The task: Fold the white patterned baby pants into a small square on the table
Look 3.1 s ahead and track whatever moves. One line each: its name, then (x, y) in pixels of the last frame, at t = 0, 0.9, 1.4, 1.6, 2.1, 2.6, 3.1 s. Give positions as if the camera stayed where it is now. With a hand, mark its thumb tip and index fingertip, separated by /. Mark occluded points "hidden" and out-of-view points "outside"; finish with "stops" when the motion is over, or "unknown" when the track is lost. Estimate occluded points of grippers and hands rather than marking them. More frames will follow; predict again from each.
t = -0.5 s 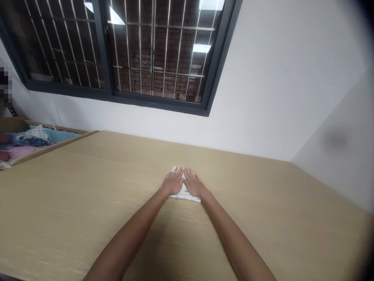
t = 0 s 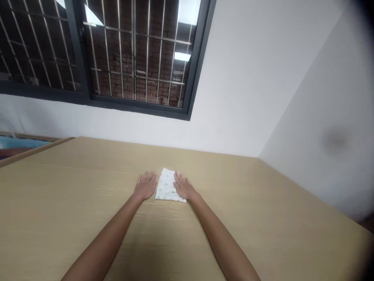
left hand: (157, 180)/(158, 174) (162, 202)/(166, 200) (166, 181)/(168, 180) (167, 179)/(168, 176) (173, 176)/(175, 176) (176, 181)/(175, 176) (168, 180)/(167, 175)
right hand: (174, 181)/(175, 173) (179, 202)/(176, 200) (179, 177)/(179, 182) (180, 176)/(181, 179) (174, 177)/(171, 177) (172, 181)/(170, 174) (175, 182)/(175, 175)

